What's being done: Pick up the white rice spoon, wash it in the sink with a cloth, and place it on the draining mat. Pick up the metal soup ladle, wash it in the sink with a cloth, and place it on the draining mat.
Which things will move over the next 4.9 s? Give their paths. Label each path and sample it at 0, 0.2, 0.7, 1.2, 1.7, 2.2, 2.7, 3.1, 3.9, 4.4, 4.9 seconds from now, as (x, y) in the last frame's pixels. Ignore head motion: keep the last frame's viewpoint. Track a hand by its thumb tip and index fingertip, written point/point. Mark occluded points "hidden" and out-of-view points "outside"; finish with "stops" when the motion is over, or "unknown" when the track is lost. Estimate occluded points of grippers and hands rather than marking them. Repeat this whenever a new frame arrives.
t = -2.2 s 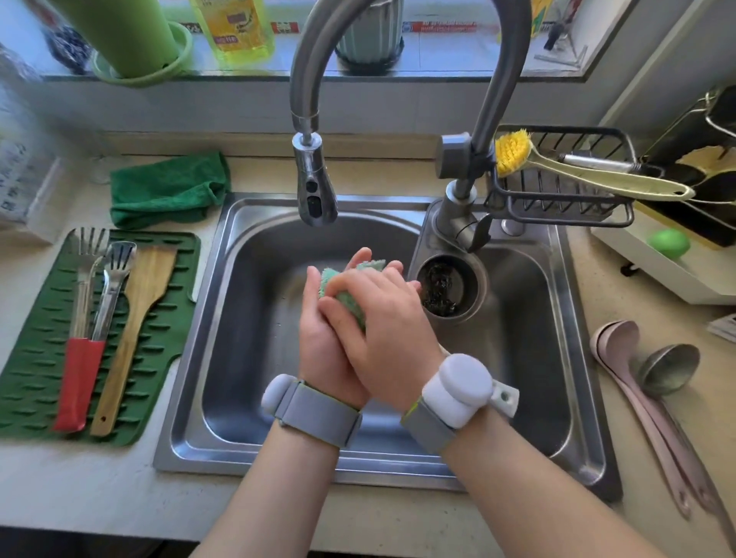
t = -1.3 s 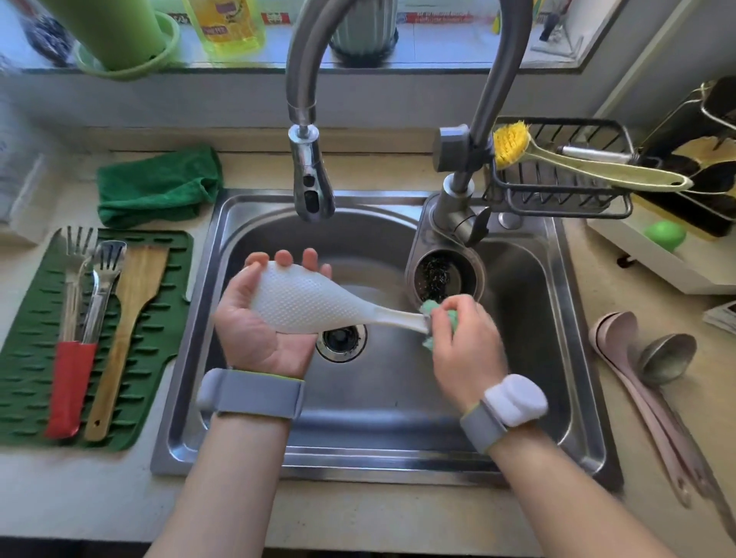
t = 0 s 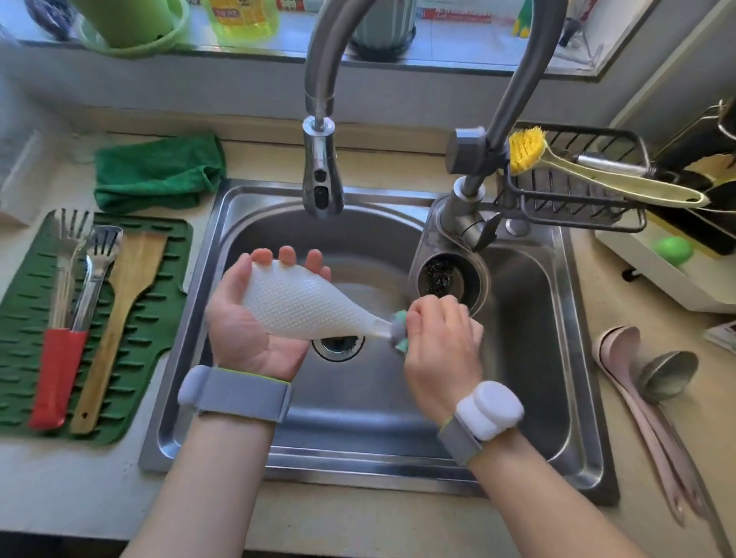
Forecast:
white rice spoon: (340, 314) (320, 308) (286, 292) (139, 287) (107, 295) (105, 293) (132, 309) stops
light green and grey dishcloth: (400, 330) (337, 301) (361, 322) (246, 327) (140, 339) (170, 351) (383, 375) (692, 503) (698, 490) (635, 440) (439, 315)
metal soup ladle: (675, 420) (675, 420) (675, 420) (675, 420) (675, 420) (675, 420) (675, 420) (675, 420) (689, 412) (588, 377) (405, 319)
left hand: (265, 255)/(279, 262) (270, 254)/(285, 259) (223, 243)/(257, 240) (191, 305)/(189, 304) (126, 318)/(109, 295) (119, 312)/(113, 297) (354, 338)/(353, 335) (598, 421)/(590, 410) (640, 421)/(632, 417) (602, 297)/(601, 310) (422, 280)/(454, 296)
right hand: (409, 308)/(403, 318) (350, 286)/(350, 295) (368, 298)/(375, 312) (261, 287)/(265, 308) (149, 296)/(155, 315) (185, 316)/(180, 335) (397, 330)/(385, 352) (691, 460)/(683, 463) (706, 433)/(690, 445) (610, 397)/(604, 408) (441, 323)/(461, 299)

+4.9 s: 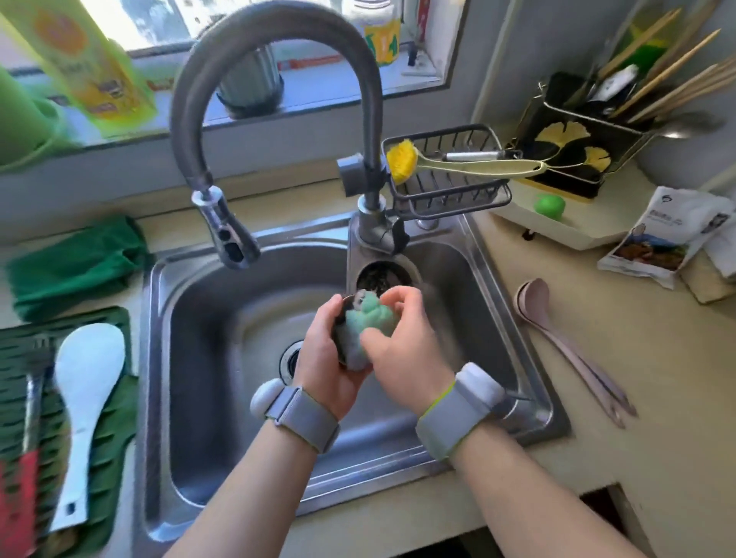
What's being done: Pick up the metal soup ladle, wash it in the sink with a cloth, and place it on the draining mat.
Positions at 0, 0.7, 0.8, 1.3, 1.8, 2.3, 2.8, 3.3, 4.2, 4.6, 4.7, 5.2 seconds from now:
light green and grey dishcloth: (366, 322) (291, 332) (289, 329) (311, 308) (316, 323) (287, 320) (296, 320) (312, 325) (313, 309) (319, 316) (310, 306) (341, 314)
metal soup ladle: (343, 334) (303, 367) (297, 364) (311, 339) (318, 306) (293, 298) (284, 306) (286, 321) (317, 295) (319, 298) (314, 330) (298, 323)
left hand: (346, 296)/(378, 301) (288, 312)/(318, 317) (280, 306)/(311, 307) (296, 294)/(326, 293) (294, 293)/(329, 297) (268, 278)/(302, 284) (268, 284)/(296, 288) (260, 284)/(287, 289) (297, 285)/(327, 288) (301, 286)/(320, 287) (295, 297)/(319, 292) (272, 288)/(295, 284)
right hand: (369, 329)/(381, 302) (295, 342)/(283, 321) (302, 353)/(277, 330) (305, 300)/(299, 303) (307, 329)/(307, 338) (295, 334)/(286, 316) (309, 338)/(294, 317) (337, 347)/(318, 323) (306, 315)/(304, 300) (310, 319)/(310, 325) (307, 306)/(300, 305) (349, 324)/(346, 316)

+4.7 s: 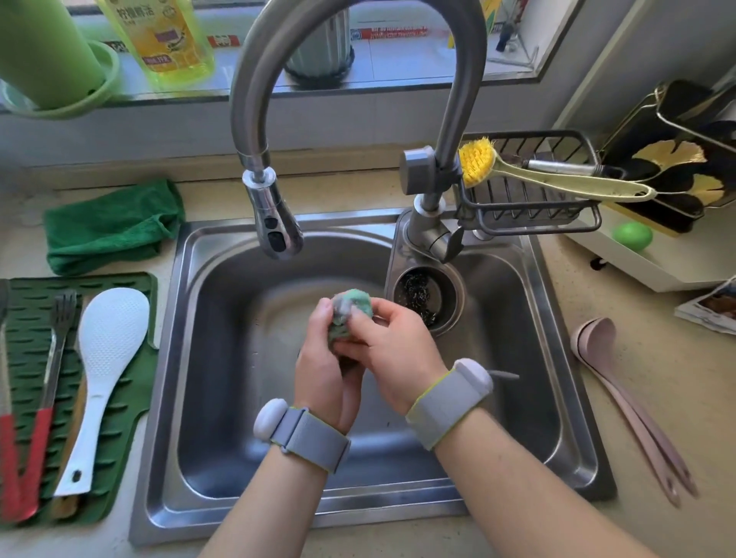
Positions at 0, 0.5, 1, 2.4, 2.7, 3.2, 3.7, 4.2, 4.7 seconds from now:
light green and grey dishcloth: (350, 313) (381, 327) (389, 335) (355, 302) (349, 290) (321, 327) (343, 353) (383, 372) (367, 357)
metal soup ladle: (348, 339) (332, 330) (358, 321) (353, 347) (352, 340) (315, 353) (303, 351) (292, 356) (257, 341)
left hand: (334, 300)/(361, 298) (311, 288)/(336, 287) (322, 287)/(345, 295) (328, 302)/(376, 287) (318, 290)/(373, 279) (287, 292)/(328, 282) (284, 318)/(299, 297) (270, 322)/(275, 304) (229, 312)/(233, 293)
right hand: (346, 313)/(339, 310) (389, 341)/(386, 330) (388, 343)/(389, 325) (365, 293)/(348, 274) (361, 282)/(336, 265) (333, 339)/(318, 300) (335, 348)/(330, 344) (371, 371)/(369, 386) (366, 352)/(372, 362)

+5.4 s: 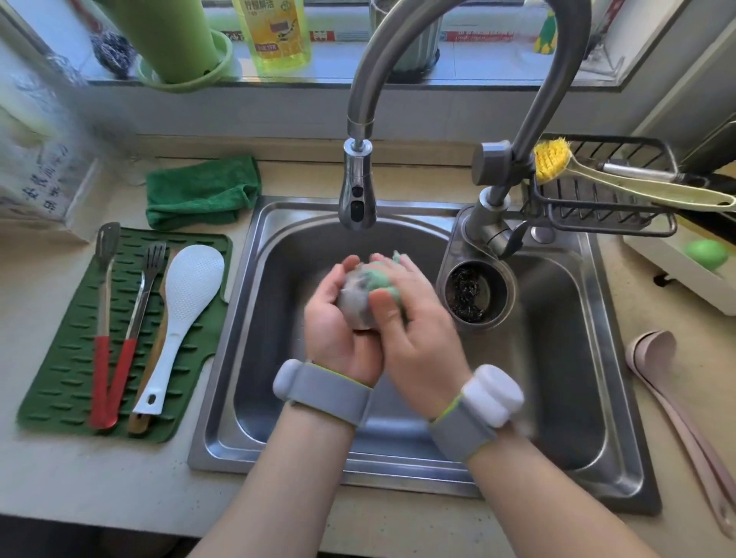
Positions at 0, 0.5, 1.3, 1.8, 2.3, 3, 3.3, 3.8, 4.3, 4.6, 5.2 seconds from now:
light green and grey dishcloth: (370, 289) (383, 279) (391, 275) (410, 308) (421, 321) (352, 290) (348, 291) (340, 278) (298, 298) (277, 298) (256, 305)
metal soup ladle: (354, 308) (382, 320) (380, 309) (349, 283) (343, 282) (344, 317) (338, 311) (336, 315) (274, 340) (245, 337) (215, 335)
left hand: (344, 263)/(361, 258) (355, 266)/(403, 255) (349, 252)/(398, 248) (318, 256)/(329, 240) (313, 253)/(318, 237) (336, 262)/(345, 252) (322, 268)/(390, 256) (286, 258)/(365, 254) (279, 294)/(293, 272) (226, 287)/(270, 285) (224, 270)/(260, 276)
right hand: (385, 287)/(371, 265) (393, 266)/(375, 242) (404, 267)/(380, 241) (420, 302)/(408, 314) (431, 311)/(420, 321) (367, 288)/(354, 265) (353, 289)/(339, 265) (352, 272)/(327, 250) (304, 290)/(311, 278) (277, 273)/(274, 298) (254, 277)/(250, 304)

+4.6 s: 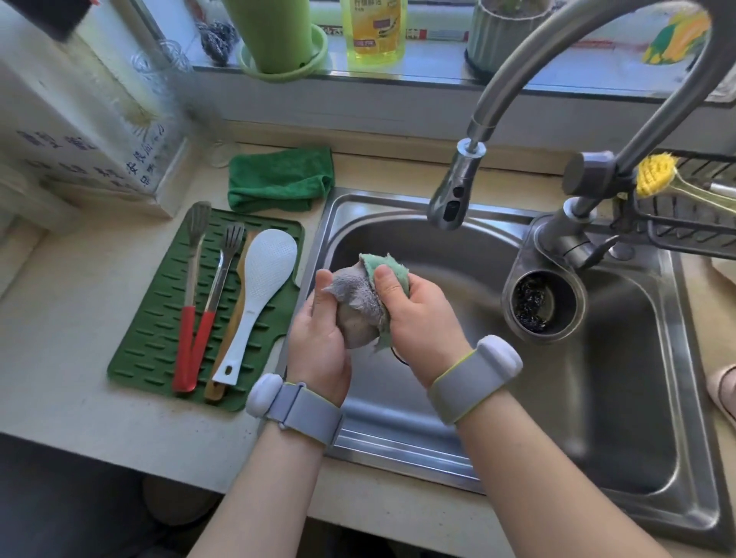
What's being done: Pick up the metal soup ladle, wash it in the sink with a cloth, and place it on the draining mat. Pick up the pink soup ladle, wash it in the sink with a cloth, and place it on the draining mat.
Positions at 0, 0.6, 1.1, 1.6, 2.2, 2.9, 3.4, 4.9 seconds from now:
light green and grey dishcloth: (371, 288) (349, 292) (378, 328) (322, 331) (289, 307) (282, 315) (551, 377) (708, 457)
metal soup ladle: (357, 322) (344, 318) (321, 268) (297, 261) (260, 279) (249, 271) (239, 284) (239, 284)
pink soup ladle: (727, 394) (727, 394) (727, 394) (727, 394) (727, 394) (727, 394) (727, 394) (674, 408)
left hand: (329, 272)/(358, 275) (320, 256)/(346, 265) (253, 219)/(297, 236) (292, 276)/(298, 279) (238, 287)/(241, 291) (246, 293)/(245, 294) (490, 334)/(484, 341) (639, 319)/(647, 342)
right hand: (378, 264)/(365, 288) (353, 266)/(340, 291) (379, 321)/(379, 328) (325, 320)/(328, 327) (293, 292)/(296, 306) (285, 298)/(285, 306) (561, 358)/(551, 346) (678, 424)/(674, 429)

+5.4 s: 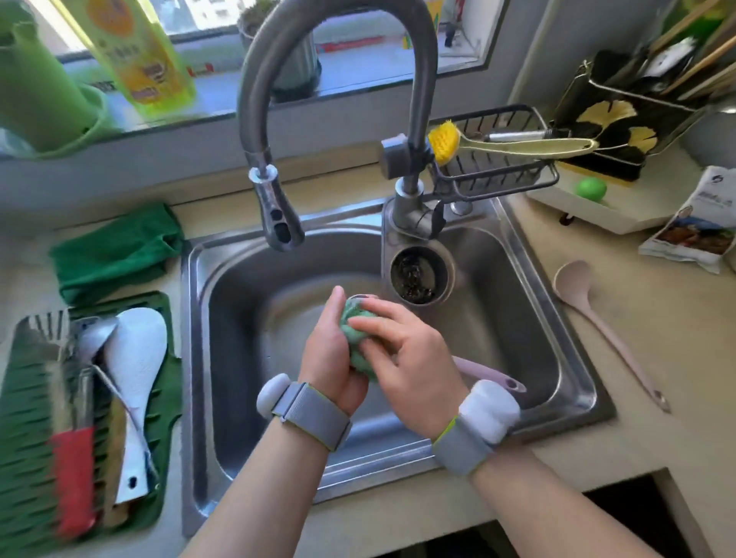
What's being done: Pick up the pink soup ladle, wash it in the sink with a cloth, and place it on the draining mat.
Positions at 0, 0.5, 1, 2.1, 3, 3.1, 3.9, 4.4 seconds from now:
light green and grey dishcloth: (357, 331) (339, 318) (330, 315) (344, 332) (327, 315) (371, 314) (325, 312) (334, 312)
pink soup ladle: (458, 365) (430, 352) (408, 314) (328, 332) (394, 308) (338, 316) (398, 300) (391, 308)
left hand: (343, 287)/(377, 304) (330, 284)/(355, 294) (316, 286)/(341, 290) (294, 289)/(313, 296) (293, 291)/(312, 296) (282, 290)/(303, 294) (306, 288)/(337, 292) (308, 287)/(332, 292)
right hand: (365, 337)/(348, 315) (346, 319)/(342, 305) (332, 321)/(319, 301) (351, 328)/(353, 319) (331, 324)/(334, 317) (382, 310)/(384, 307) (335, 320)/(315, 308) (328, 315)/(314, 304)

